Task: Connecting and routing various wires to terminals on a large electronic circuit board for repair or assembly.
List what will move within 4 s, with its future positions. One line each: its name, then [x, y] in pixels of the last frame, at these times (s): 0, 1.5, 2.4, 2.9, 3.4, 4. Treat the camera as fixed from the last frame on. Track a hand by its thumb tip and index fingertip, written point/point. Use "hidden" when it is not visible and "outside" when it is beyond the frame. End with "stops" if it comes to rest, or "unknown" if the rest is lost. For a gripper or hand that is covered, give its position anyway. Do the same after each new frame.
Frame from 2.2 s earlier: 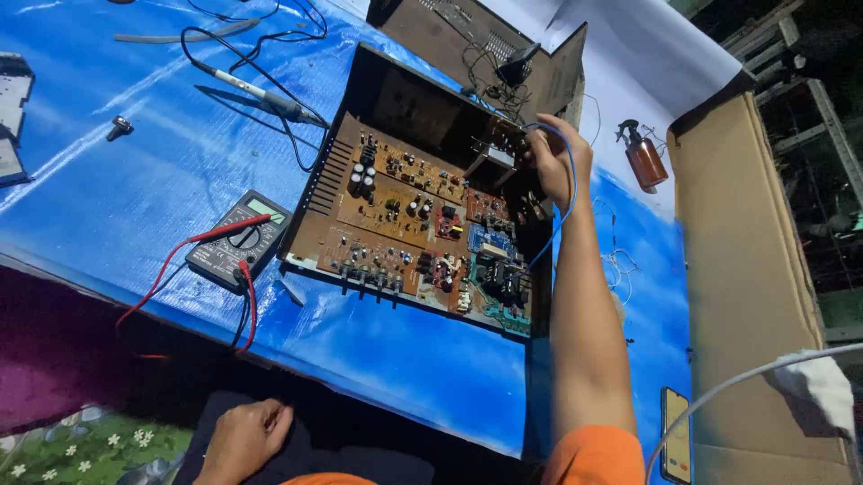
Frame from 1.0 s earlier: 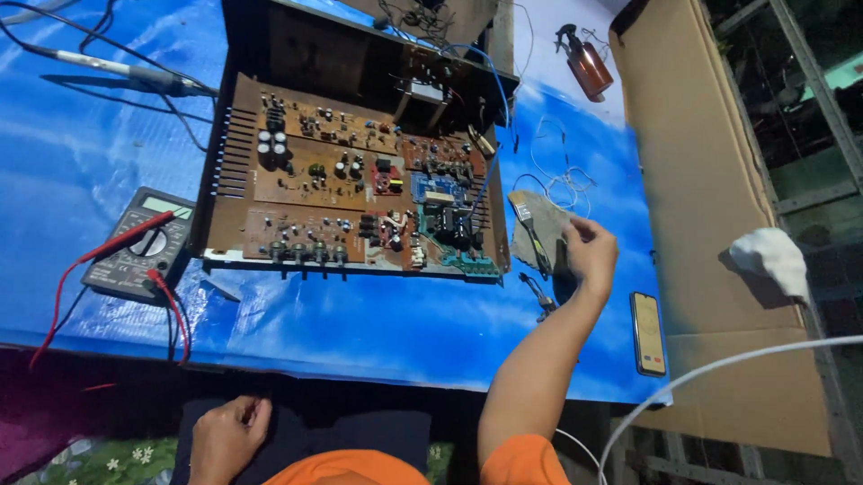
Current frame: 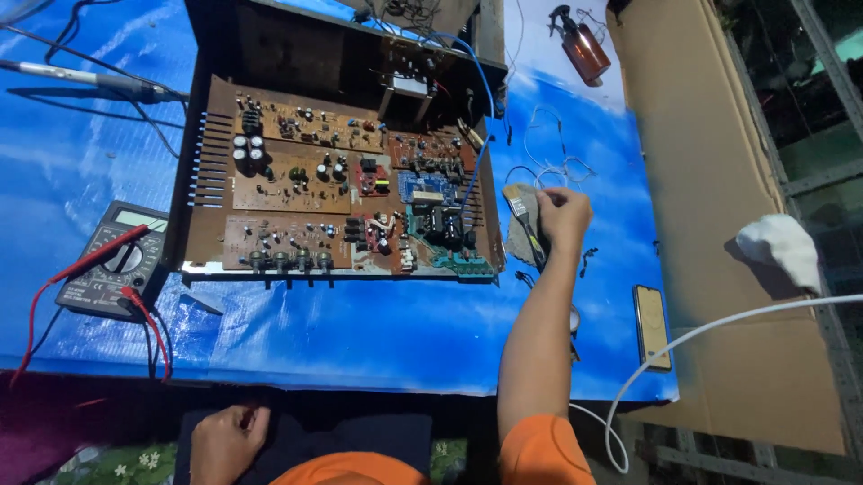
short white wire: [550, 176] [664, 178] [645, 190] [609, 198] [325, 393] [348, 430]
thin white wire: [572, 170] [609, 191] [589, 230] [569, 264] [494, 228] [494, 228]
left hand: [260, 414]/[245, 433] [255, 414]/[245, 424] [269, 432]/[266, 447] [306, 456]/[304, 466] [337, 412]/[340, 398] [285, 472]/outside
right hand: [542, 195]/[548, 193] [665, 194]/[668, 189] [633, 182]/[638, 176] [596, 195]/[595, 195] [336, 395]/[332, 385] [427, 396]/[418, 391]

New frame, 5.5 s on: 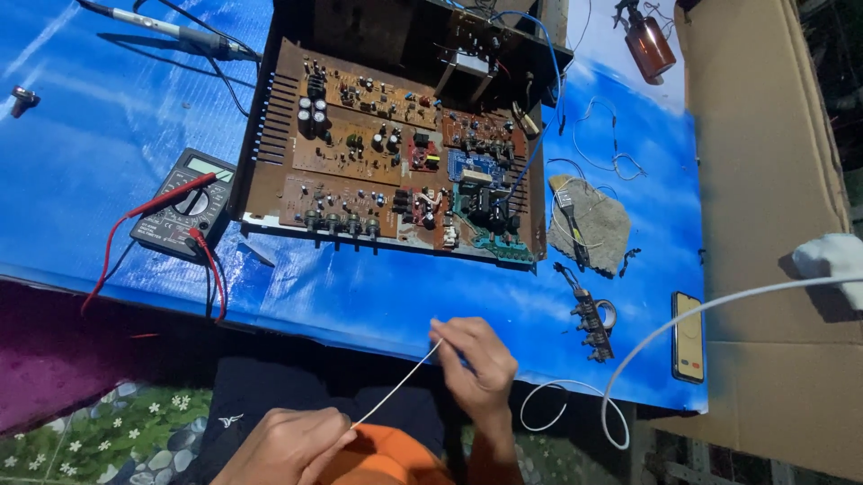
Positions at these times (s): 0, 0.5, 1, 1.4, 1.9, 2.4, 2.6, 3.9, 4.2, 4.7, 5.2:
short white wire: [398, 385] [469, 326] [371, 379] [403, 366] [428, 367] [424, 340] [429, 333] [474, 315] [475, 313] [457, 310] [476, 296]
left hand: [351, 435]/[320, 452] [315, 415]/[319, 418] [380, 401]/[372, 354] [371, 386]/[357, 393] [409, 384]/[379, 400] [387, 346]/[394, 333] [392, 343]/[399, 312] [442, 321]/[423, 331] [445, 328]/[439, 303] [424, 352]/[400, 365] [461, 335]/[433, 348]
right hand: [435, 338]/[435, 324] [506, 323]/[509, 309] [405, 362]/[403, 351] [450, 340]/[450, 326] [462, 321]/[467, 307] [468, 312]/[471, 299] [468, 306]/[470, 292] [484, 274]/[487, 258] [486, 275]/[490, 260] [488, 266]/[490, 249] [483, 244]/[484, 227]

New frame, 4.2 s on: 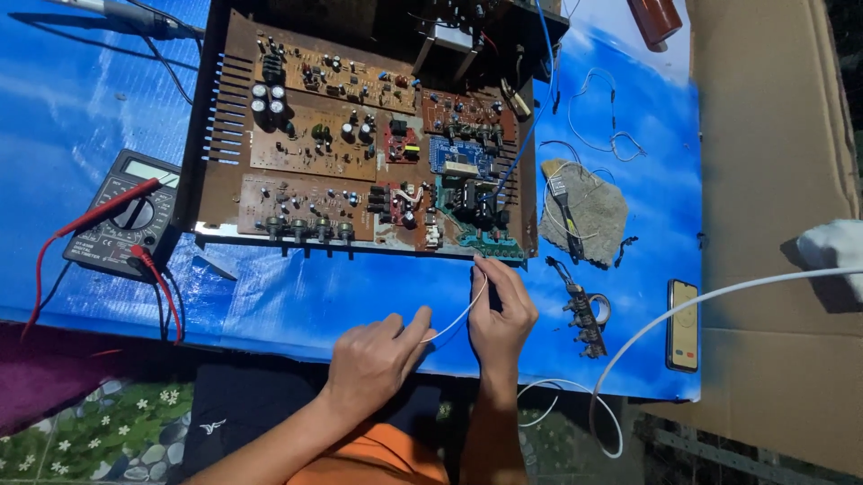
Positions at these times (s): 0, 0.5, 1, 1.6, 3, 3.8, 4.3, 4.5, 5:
short white wire: [462, 315] [443, 313] [463, 298] [472, 278] [457, 331] [438, 329] [428, 323] [431, 338] [434, 311]
left hand: [431, 332]/[424, 305] [407, 359]/[383, 374] [447, 341]/[417, 355] [445, 313]/[418, 331] [455, 378]/[457, 319] [375, 341]/[378, 378] [376, 334]/[374, 376] [378, 327]/[371, 369] [388, 346]/[373, 290]
right hand: [475, 273]/[479, 256] [477, 263]/[479, 246] [472, 238]/[472, 221] [463, 244]/[475, 229] [459, 285]/[461, 281] [527, 276]/[517, 264] [427, 309]/[460, 267] [431, 319]/[431, 303] [460, 294]/[460, 283]

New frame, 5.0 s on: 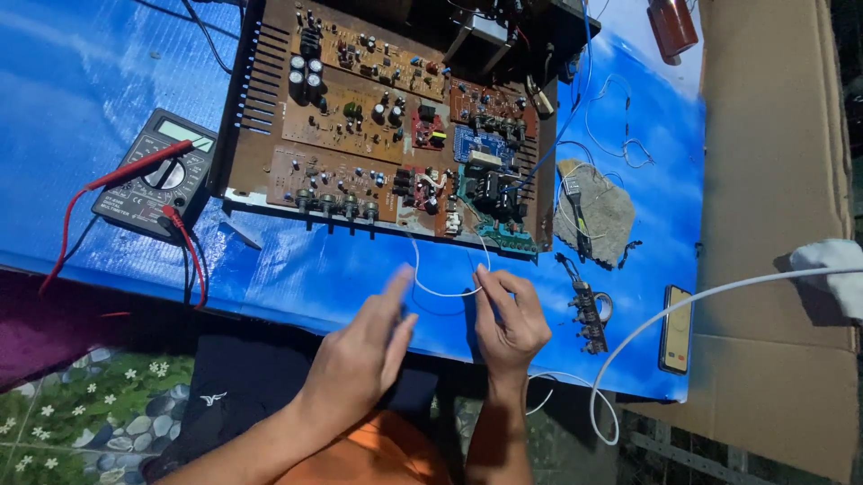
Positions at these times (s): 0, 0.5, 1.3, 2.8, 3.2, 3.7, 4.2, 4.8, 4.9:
short white wire: [452, 294] [458, 291] [456, 266] [463, 249] stops
left hand: [409, 324]/[402, 267] [421, 284]/[434, 261] [425, 261]/[445, 247] [438, 235]/[451, 245] [437, 238]/[450, 248] [440, 243]/[453, 251] [439, 245]/[454, 252] [441, 248]/[456, 257] [441, 250]/[456, 258]
right hand: [477, 280]/[480, 268] [483, 272]/[483, 266] [481, 250]/[481, 244] [477, 232]/[479, 225] [482, 231]/[479, 221] [483, 222]/[482, 214] [482, 220]/[481, 215] stops

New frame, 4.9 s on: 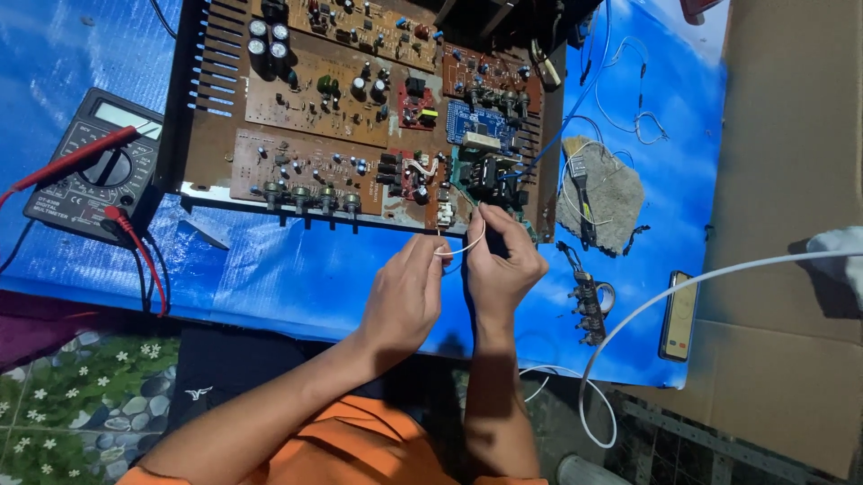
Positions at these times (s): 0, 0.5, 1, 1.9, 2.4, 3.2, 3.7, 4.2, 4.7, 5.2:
short white wire: [468, 247] [470, 249] [470, 252] [466, 255] [451, 257] [441, 249] [440, 247] [440, 242] [433, 238] [418, 243]
left hand: [437, 251]/[454, 259] [439, 255]/[454, 260] [443, 259]/[458, 259] [446, 263]/[458, 251] [446, 258]/[457, 243] [437, 251]/[440, 204] [434, 248]/[433, 203] [431, 249]/[430, 203] [399, 302]/[398, 264] [343, 323]/[346, 303]
right hand: [479, 210]/[480, 208] [482, 207]/[482, 209] [479, 208]/[480, 207] [476, 204]/[482, 201] [447, 254]/[453, 232] [449, 251]/[447, 247] [449, 250]/[445, 245] [447, 249]/[444, 244] [444, 251]/[445, 241] [403, 254]/[422, 238]

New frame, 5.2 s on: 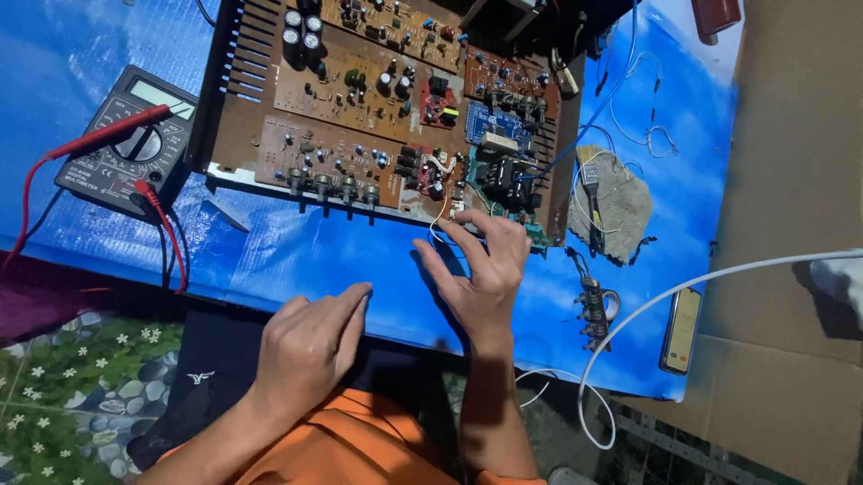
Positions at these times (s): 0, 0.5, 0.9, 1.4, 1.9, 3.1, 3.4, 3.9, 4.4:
short white wire: [434, 229] [451, 212] [462, 204] [460, 190] [454, 192] [458, 195] [475, 198] [475, 226] [476, 227]
left hand: [358, 302]/[363, 283] [348, 295]/[353, 274] [351, 293]/[358, 270] [424, 266]/[422, 218] [441, 256]/[445, 212] [443, 260]/[448, 214] [442, 262]/[443, 214] stops
right hand: [419, 240]/[439, 224] [440, 229]/[443, 214] [461, 225]/[468, 203] [470, 210]/[466, 194] [466, 215]/[460, 198] [468, 218]/[461, 199] [488, 221]/[481, 204] [500, 239]/[483, 229] [500, 241]/[484, 232]

